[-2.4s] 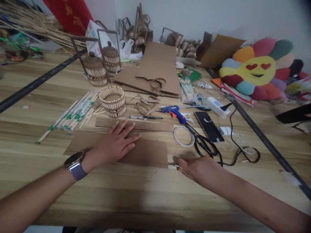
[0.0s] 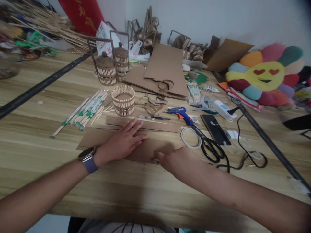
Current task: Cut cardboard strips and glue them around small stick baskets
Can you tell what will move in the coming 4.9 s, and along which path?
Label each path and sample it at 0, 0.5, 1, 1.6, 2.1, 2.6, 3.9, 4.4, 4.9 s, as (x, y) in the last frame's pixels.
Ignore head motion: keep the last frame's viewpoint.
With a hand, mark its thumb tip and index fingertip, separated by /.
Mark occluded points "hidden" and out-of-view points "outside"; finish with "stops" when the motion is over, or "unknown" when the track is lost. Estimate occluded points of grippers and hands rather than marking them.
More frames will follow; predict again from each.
wide rectangular cardboard strip: (129, 147) (129, 147) (129, 147) (129, 147) (139, 152) (147, 152) stops
yellow and black utility knife: (168, 162) (181, 166) (188, 169) (196, 167) (204, 164) (169, 160) (141, 158) (145, 159) (150, 160)
left hand: (141, 141)/(147, 136) (140, 141)/(147, 136) (139, 141)/(146, 136) (138, 145)/(144, 133) (135, 158)/(146, 140) (138, 138)/(143, 127) (132, 144)/(139, 135) (131, 145)/(139, 138) (131, 144)/(139, 138)
right hand: (171, 159)/(164, 159) (184, 161)/(176, 162) (189, 163)/(185, 165) (189, 166)/(190, 166) (197, 163)/(194, 164) (163, 161)/(163, 156) (139, 159)/(135, 156) (146, 159)/(141, 158) (151, 158)/(149, 161)

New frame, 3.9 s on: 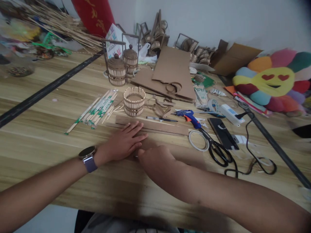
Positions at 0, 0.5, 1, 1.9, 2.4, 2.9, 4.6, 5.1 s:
wide rectangular cardboard strip: (155, 153) (155, 153) (155, 153) (155, 153) (155, 153) (160, 156) (160, 161) (160, 161)
yellow and black utility knife: (150, 159) (153, 160) (159, 161) (175, 165) (188, 169) (191, 179) hidden hidden
left hand: (141, 144)/(147, 136) (140, 145)/(147, 139) (140, 144)/(147, 139) (139, 144)/(147, 138) (140, 147)/(146, 138) (147, 159)/(152, 143) (140, 150)/(152, 144) (140, 153)/(152, 146)
right hand: (148, 159)/(144, 157) (154, 159)/(149, 158) (160, 159)/(157, 161) (178, 162)/(169, 161) (185, 165)/(183, 164) (185, 175)/(185, 172) unknown

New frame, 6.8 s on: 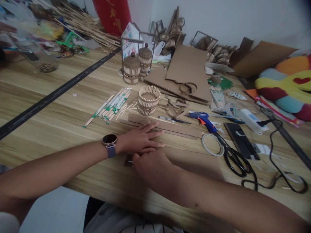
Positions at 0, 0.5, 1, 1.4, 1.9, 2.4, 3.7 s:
yellow and black utility knife: (151, 164) (159, 166) (166, 167) (176, 171) (181, 173) (165, 168) (193, 152)

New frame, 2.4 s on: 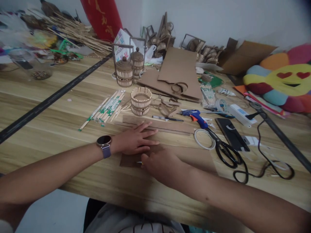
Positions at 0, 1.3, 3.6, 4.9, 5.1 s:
wide rectangular cardboard strip: (166, 159) (166, 159) (164, 148) (164, 143) (164, 143)
yellow and black utility knife: (159, 165) (185, 147) (178, 124) stops
left hand: (148, 149)/(158, 145) (148, 146)/(156, 142) (145, 144)/(143, 146) (146, 138)/(143, 138) (146, 137)/(143, 138)
right hand: (148, 163)/(148, 160) (178, 148)/(179, 147) (181, 156)/(172, 148) (178, 145)/(184, 143) (178, 144)/(184, 143)

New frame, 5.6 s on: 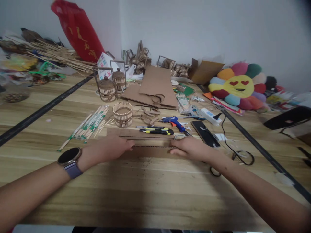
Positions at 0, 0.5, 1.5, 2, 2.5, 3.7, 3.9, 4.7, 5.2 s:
wide rectangular cardboard strip: (148, 151) (148, 151) (151, 153) (150, 153) (151, 157) (146, 169) stops
yellow and black utility knife: (158, 131) (158, 131) (158, 131) (158, 131) (158, 131) (158, 131) (158, 131) (156, 130) (165, 131)
left hand: (127, 147)/(127, 148) (125, 145)/(126, 148) (140, 148)/(130, 157) unknown
right hand: (167, 151)/(171, 150) (170, 149)/(176, 147) (173, 151)/(176, 155) (173, 155)/(175, 157) (174, 160)/(171, 158) (165, 197)/(154, 170) (165, 199)/(154, 170) (160, 133)/(158, 128) (167, 140)/(167, 134)

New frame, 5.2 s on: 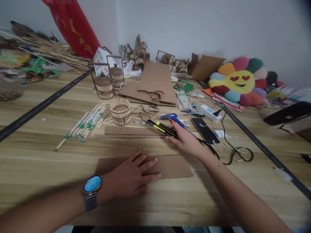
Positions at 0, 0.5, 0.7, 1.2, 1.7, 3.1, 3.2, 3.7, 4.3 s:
wide rectangular cardboard strip: (146, 168) (146, 168) (146, 168) (142, 167) (132, 164) stops
yellow and black utility knife: (164, 129) (202, 146) (211, 147) (213, 147) (206, 149) (202, 177) stops
left hand: (148, 191)/(159, 177) (147, 191)/(160, 178) (144, 185)/(161, 179) (142, 175)/(151, 172) (137, 172)/(148, 163) (136, 171)/(151, 167) (138, 171)/(151, 167) (141, 174)/(152, 168) (160, 176)/(171, 170)
right hand: (166, 137)/(167, 131) (204, 147)/(199, 155) (215, 148)/(203, 153) (220, 146)/(206, 146) (207, 149)/(202, 148) (201, 181)/(192, 168) (202, 182)/(191, 168) (200, 179)/(189, 165) (199, 180)/(189, 166)

